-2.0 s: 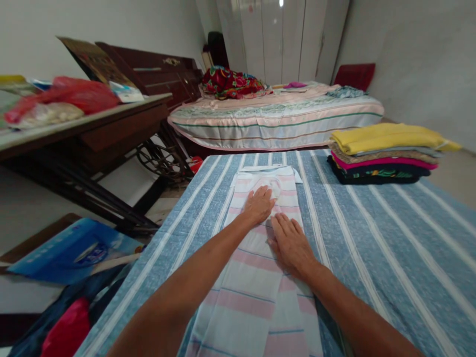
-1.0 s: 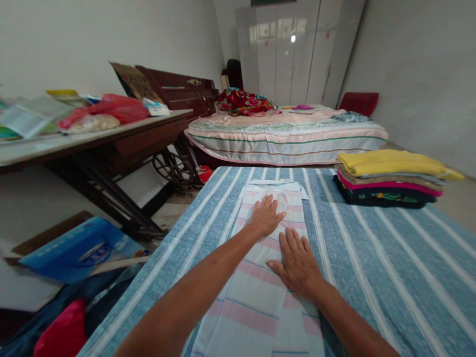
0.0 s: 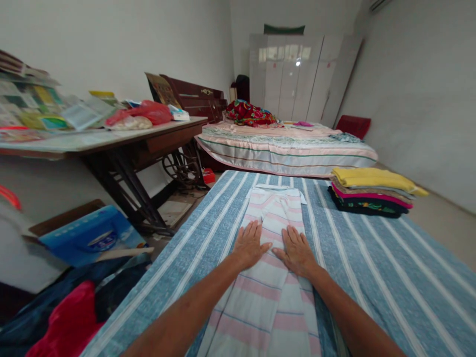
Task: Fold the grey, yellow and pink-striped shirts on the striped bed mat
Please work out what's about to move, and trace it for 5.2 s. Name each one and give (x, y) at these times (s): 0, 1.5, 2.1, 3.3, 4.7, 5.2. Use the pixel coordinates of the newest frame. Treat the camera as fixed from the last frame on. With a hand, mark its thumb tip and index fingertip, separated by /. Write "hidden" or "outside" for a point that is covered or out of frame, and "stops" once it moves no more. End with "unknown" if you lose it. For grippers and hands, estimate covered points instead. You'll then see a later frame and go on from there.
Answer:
left hand: (271, 242)/(261, 225) (258, 256)/(255, 239) (260, 268)/(257, 248) (268, 335)/(265, 296) outside outside
right hand: (274, 249)/(284, 231) (287, 260)/(295, 245) (291, 267)/(298, 248) outside outside outside

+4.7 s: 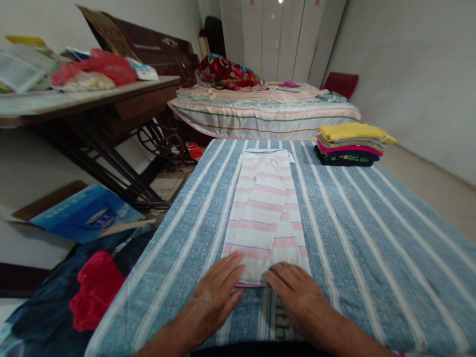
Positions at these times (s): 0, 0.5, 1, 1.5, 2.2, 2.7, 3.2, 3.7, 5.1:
left hand: (235, 288)/(245, 271) (220, 285)/(219, 275) (221, 283)/(225, 274) (222, 277)/(224, 272) (221, 274)/(224, 273) (225, 268)/(225, 276) (230, 261)/(222, 280) (228, 265)/(219, 283) (229, 272)/(223, 277)
right hand: (282, 289)/(267, 276) (319, 288)/(315, 277) (317, 286)/(313, 279) (316, 286)/(311, 280) (313, 283)/(310, 278) (312, 277)/(309, 276) (311, 276)/(309, 278) (309, 280)/(309, 278) (310, 281)/(309, 277)

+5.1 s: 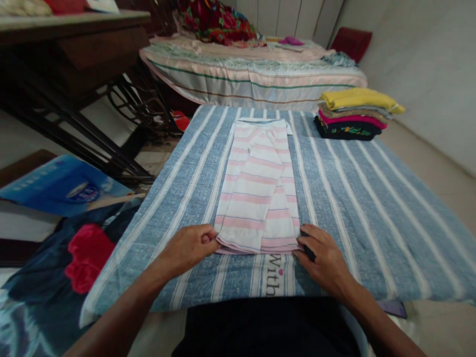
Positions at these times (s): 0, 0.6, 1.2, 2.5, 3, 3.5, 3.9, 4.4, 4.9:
left hand: (219, 243)/(213, 247) (222, 236)/(212, 246) (221, 236)/(211, 246) (219, 248)/(221, 236) (285, 246)/(286, 242) (278, 250)/(281, 243) (210, 249)/(213, 237) (208, 241)/(212, 238) (203, 244)/(202, 244)
right hand: (298, 249)/(297, 245) (304, 249)/(295, 242) (302, 249)/(295, 243) (302, 243)/(295, 242) (302, 243)/(294, 240) (299, 241)/(296, 237) (301, 244)/(294, 238) (303, 241)/(296, 236) (308, 244)/(301, 236)

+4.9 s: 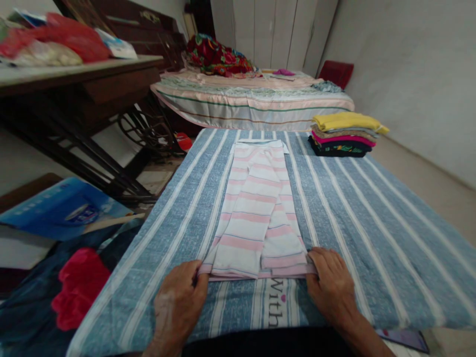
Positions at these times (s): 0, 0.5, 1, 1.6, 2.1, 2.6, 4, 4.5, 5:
left hand: (204, 267)/(203, 268) (204, 265)/(208, 256) (202, 269)/(212, 250) (205, 274)/(213, 261) (205, 276)/(210, 267) (217, 273)/(222, 260) (242, 279)/(249, 276) (230, 281)/(240, 268) (228, 276)/(243, 260)
right hand: (312, 266)/(305, 257) (315, 263)/(307, 261) (317, 266)/(311, 263) (310, 268)/(297, 257) (306, 268)/(292, 252) (298, 264)/(287, 258) (276, 275)/(270, 267) (283, 271)/(271, 262) (289, 264)/(275, 258)

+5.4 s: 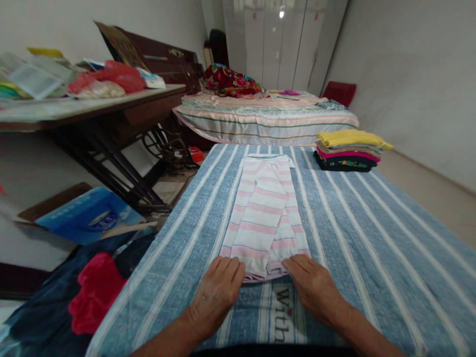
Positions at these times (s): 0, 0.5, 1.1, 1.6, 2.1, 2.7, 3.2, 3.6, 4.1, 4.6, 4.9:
pink-striped shirt: (266, 214) (266, 214) (262, 181) (262, 182) (264, 184) (263, 184) (263, 184) (264, 182) (263, 171) stops
left hand: (235, 277)/(245, 269) (234, 270)/(247, 268) (238, 176)/(239, 180) (247, 157)/(247, 157) (246, 158)/(246, 157) (245, 158)/(245, 156) (245, 157)/(244, 157) (246, 156)/(245, 153) (259, 184)/(258, 177) (249, 195)/(256, 184) (244, 185)/(252, 181)
right hand: (297, 274)/(282, 268) (305, 271)/(287, 266) (286, 178)/(289, 180) (275, 160)/(275, 161) (275, 159)/(274, 159) (275, 160)/(276, 160) (274, 158)/(276, 159) (275, 156)/(277, 155) (264, 200)/(264, 182) (275, 191)/(268, 184) (279, 182)/(273, 181)

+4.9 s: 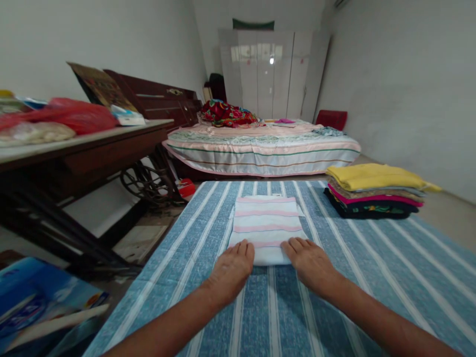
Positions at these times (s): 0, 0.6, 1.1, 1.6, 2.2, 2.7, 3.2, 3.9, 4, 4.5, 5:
pink-striped shirt: (266, 228) (268, 231) (267, 219) (267, 215) (267, 217) (270, 214) (259, 214) outside outside outside outside
left hand: (240, 264)/(253, 249) (237, 258)/(244, 263) (244, 206)/(241, 204) (243, 198)/(243, 196) (243, 201)/(242, 199) (240, 231)/(242, 221) (236, 263)/(231, 251) outside outside outside outside
right hand: (295, 254)/(285, 249) (308, 255)/(296, 261) (289, 207)/(288, 205) unknown

